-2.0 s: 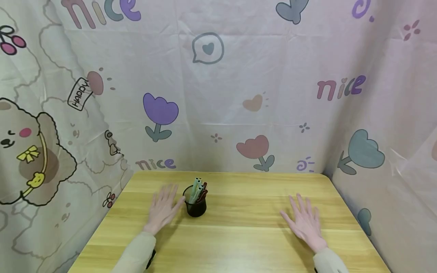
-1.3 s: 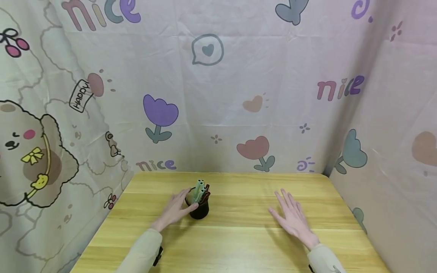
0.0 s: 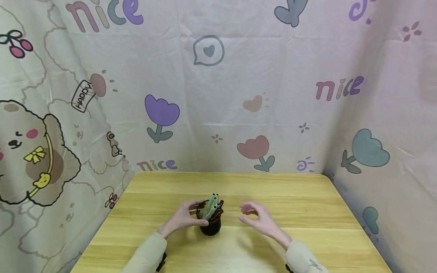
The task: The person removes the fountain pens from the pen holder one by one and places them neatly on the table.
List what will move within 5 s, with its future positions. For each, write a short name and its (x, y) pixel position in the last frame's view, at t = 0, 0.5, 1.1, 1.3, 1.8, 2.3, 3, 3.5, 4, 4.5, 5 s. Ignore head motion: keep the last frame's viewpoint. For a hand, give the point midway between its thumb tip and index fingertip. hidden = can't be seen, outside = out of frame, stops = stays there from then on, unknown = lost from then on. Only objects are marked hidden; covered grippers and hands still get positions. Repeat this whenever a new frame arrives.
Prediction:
dark red fountain pen: (216, 217) (216, 217) (215, 218) (214, 219) (218, 215) (222, 215) (235, 210) (246, 209) (251, 213) (251, 220) (247, 226)
right hand: (235, 215) (218, 216) (214, 217) (214, 217) (221, 213) (229, 211) (246, 206) (256, 202) (250, 210) (246, 212) (240, 220)

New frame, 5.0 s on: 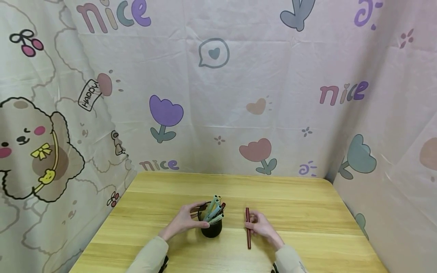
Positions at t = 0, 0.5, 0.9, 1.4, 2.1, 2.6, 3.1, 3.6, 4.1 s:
dark red fountain pen: (248, 228) (247, 230) (246, 229) (246, 229) (247, 229) (247, 229) (246, 228) (246, 228) (249, 238)
right hand: (241, 223) (241, 223) (240, 223) (240, 222) (240, 223) (240, 223) (240, 223) (239, 220) (219, 220)

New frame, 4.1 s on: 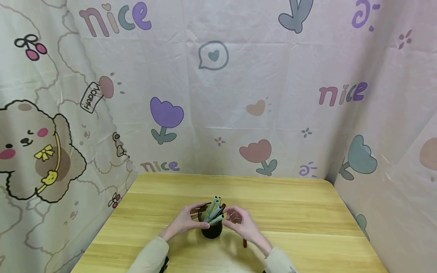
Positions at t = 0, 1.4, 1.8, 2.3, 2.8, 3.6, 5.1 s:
pale green fountain pen: (216, 220) (217, 219) (220, 217) (226, 214) (235, 210) (249, 212) (255, 228)
right hand: (218, 221) (218, 218) (224, 216) (234, 212) (244, 208) (257, 203) (250, 222)

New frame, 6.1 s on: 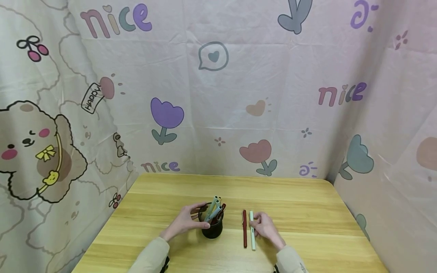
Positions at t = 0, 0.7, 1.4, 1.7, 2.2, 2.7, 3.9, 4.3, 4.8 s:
right hand: (248, 224) (247, 223) (247, 224) (247, 223) (247, 223) (247, 223) (248, 215) (243, 212) (224, 216)

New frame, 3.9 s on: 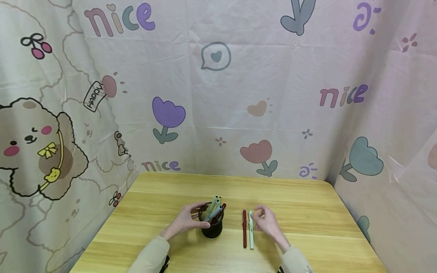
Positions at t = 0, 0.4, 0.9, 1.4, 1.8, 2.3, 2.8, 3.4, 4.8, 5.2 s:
light blue fountain pen: (215, 213) (215, 213) (215, 213) (215, 213) (214, 214) (214, 214) (215, 214) (218, 211) (238, 203) (248, 204)
right hand: (249, 215) (243, 212) (224, 216) (215, 213) (215, 212) (214, 213) (214, 212) (219, 208) (248, 198) (258, 198)

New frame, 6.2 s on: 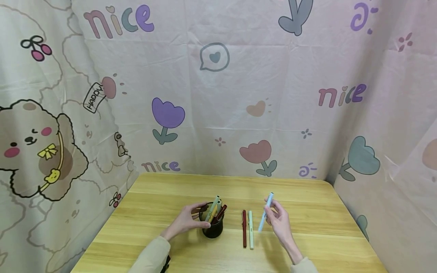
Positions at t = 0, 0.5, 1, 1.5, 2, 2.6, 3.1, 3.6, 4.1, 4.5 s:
light blue fountain pen: (266, 212) (266, 218) (264, 223) (261, 228) (260, 230) stops
right hand: (261, 205) (261, 209) (259, 217) (257, 225) stops

